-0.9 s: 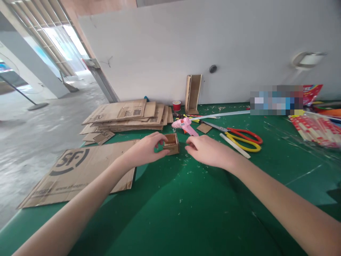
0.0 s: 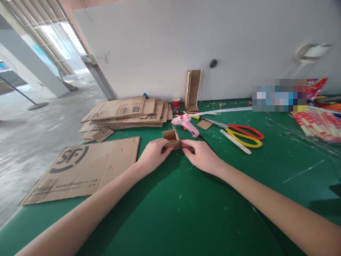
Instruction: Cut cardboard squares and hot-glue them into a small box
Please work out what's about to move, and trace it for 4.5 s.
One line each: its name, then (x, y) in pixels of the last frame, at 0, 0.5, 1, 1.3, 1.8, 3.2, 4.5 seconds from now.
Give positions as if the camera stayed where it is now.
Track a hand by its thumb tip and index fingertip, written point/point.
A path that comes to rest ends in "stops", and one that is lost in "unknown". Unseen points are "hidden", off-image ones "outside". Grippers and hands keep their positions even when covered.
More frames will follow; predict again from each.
pink hot glue gun: (184, 122) (184, 122) (184, 122) (184, 122) (184, 122) (184, 122) (200, 121)
left hand: (171, 147)/(169, 151) (171, 148)/(168, 151) (171, 147)/(168, 151) (171, 148)/(167, 152) (171, 147)/(169, 152) (173, 146)/(181, 142) (169, 142)/(170, 130)
right hand: (184, 149)/(174, 142) (184, 149)/(174, 142) (184, 150)/(173, 142) (184, 150)/(173, 142) (184, 150)/(173, 143) (184, 149)/(175, 144) (198, 133)/(194, 128)

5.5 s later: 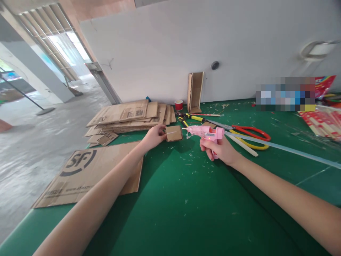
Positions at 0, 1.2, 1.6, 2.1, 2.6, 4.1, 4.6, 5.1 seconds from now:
pink hot glue gun: (206, 134) (204, 137) (204, 137) (204, 138) (204, 137) (202, 139) stops
right hand: (200, 141)/(204, 149) (197, 143)/(201, 149) (197, 144)/(197, 144) (197, 145)/(197, 145) (197, 144)/(200, 148) (197, 148)/(201, 152) (196, 148)/(204, 155) (197, 149)/(204, 155)

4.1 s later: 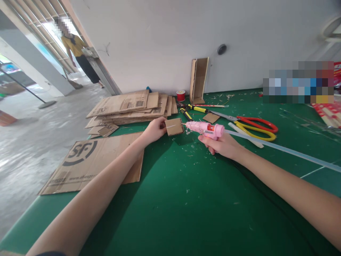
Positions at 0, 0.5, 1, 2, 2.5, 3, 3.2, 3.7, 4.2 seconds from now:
right hand: (199, 138)/(203, 143) (199, 138)/(206, 146) (199, 139)/(206, 146) (198, 138)/(203, 144) (199, 139)/(209, 148) (199, 141)/(210, 150) (199, 141)/(211, 151) stops

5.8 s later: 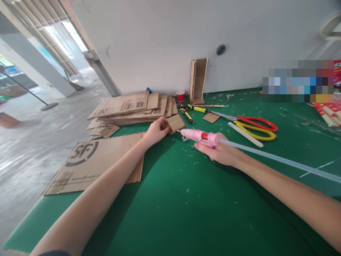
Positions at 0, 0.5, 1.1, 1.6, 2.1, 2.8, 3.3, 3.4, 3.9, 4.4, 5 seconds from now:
pink hot glue gun: (200, 137) (198, 138) (199, 138) (200, 137) (201, 136) (204, 134) (206, 132) stops
right hand: (195, 146)/(204, 153) (194, 146)/(200, 152) (195, 147)/(199, 153) (196, 146)/(193, 146) (197, 144)/(195, 147) (198, 142)/(209, 153) (198, 140)/(210, 152) (199, 139)/(209, 152) (200, 137)/(205, 148) (200, 139)/(208, 151) (200, 140)/(209, 152)

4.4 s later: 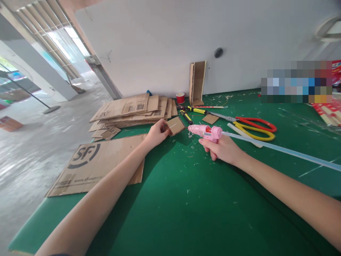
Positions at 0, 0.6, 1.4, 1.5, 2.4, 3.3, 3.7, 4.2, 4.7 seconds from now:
pink hot glue gun: (206, 132) (206, 133) (202, 138) (201, 137) (200, 137) (197, 140) (200, 138) (202, 135) (203, 134)
right hand: (199, 140)/(207, 152) (199, 141)/(209, 153) (196, 145)/(204, 152) (196, 146)/(199, 150) (195, 145)/(202, 152) (194, 148)/(199, 155) (195, 146)/(202, 153) (196, 142)/(204, 151) (196, 142)/(204, 151)

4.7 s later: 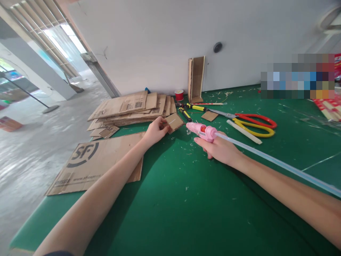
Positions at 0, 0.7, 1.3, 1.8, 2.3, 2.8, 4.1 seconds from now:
pink hot glue gun: (202, 131) (197, 136) (198, 135) (195, 138) (199, 133) (200, 131) (202, 133)

